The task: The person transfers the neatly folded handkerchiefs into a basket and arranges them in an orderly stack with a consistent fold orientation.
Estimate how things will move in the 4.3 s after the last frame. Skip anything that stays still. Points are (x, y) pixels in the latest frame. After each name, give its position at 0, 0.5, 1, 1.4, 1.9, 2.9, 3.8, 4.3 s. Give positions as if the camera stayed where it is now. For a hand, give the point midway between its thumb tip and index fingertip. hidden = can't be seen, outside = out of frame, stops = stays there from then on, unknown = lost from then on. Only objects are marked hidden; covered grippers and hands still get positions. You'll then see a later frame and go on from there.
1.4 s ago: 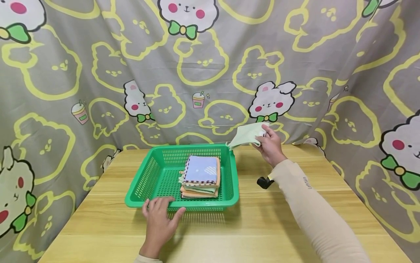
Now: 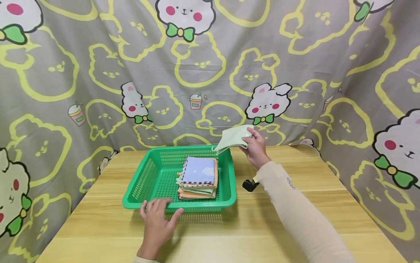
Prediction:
light green folded handkerchief: (234, 137) (231, 139) (226, 140) (221, 141) (214, 143) (200, 151) (198, 160) (195, 166)
right hand: (246, 132) (242, 134) (236, 135) (231, 136) (224, 139) (209, 147) (205, 155) (204, 162)

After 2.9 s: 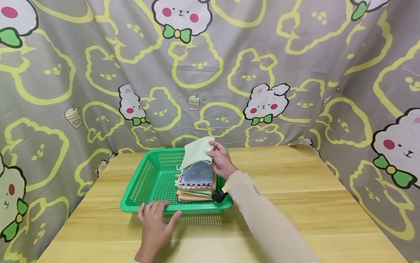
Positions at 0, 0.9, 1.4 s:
light green folded handkerchief: (198, 152) (196, 162) (193, 167)
right hand: (207, 148) (204, 156) (203, 164)

